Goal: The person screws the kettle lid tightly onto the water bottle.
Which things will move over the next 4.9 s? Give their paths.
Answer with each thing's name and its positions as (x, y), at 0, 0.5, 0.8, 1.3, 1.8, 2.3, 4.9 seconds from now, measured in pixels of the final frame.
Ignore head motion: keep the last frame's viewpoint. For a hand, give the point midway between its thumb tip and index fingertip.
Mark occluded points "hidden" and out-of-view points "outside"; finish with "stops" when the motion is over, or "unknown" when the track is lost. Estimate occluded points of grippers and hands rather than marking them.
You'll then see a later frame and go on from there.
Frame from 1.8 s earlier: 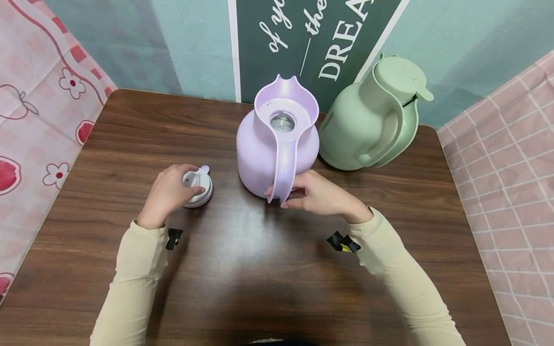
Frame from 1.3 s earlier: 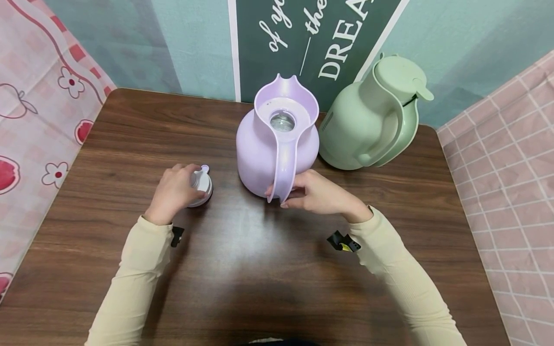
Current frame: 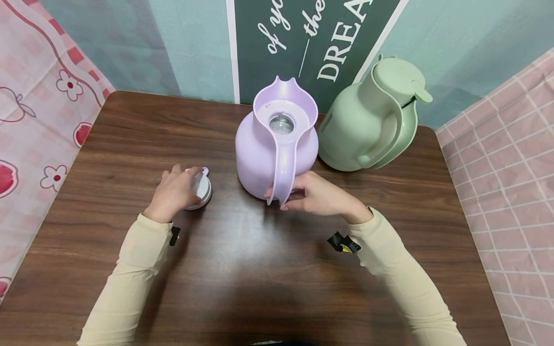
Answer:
purple and white kettle lid: (199, 189) (199, 188) (199, 187) (201, 181) (202, 173) (201, 159) hidden
left hand: (203, 185) (205, 184) (204, 182) (205, 177) (203, 168) (201, 156) unknown

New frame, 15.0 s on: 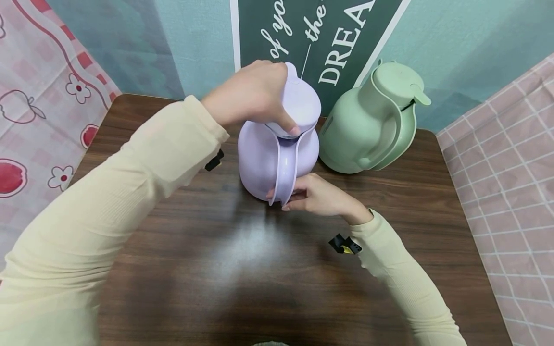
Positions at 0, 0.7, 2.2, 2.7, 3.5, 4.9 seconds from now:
left hand: (295, 111) (288, 108) (280, 110) (274, 111) (281, 114) (276, 115)

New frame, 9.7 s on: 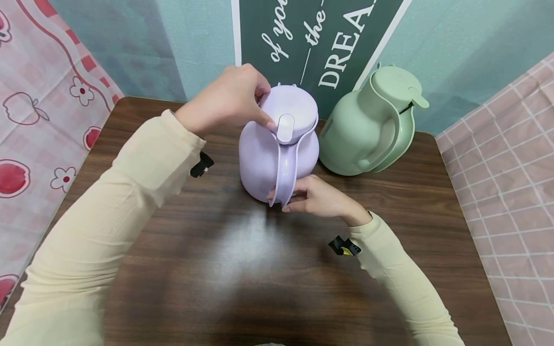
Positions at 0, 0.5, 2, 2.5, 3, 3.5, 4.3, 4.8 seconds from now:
left hand: (269, 119) (271, 119) (277, 130) (263, 122) (260, 104) (259, 100) (268, 113) (274, 124)

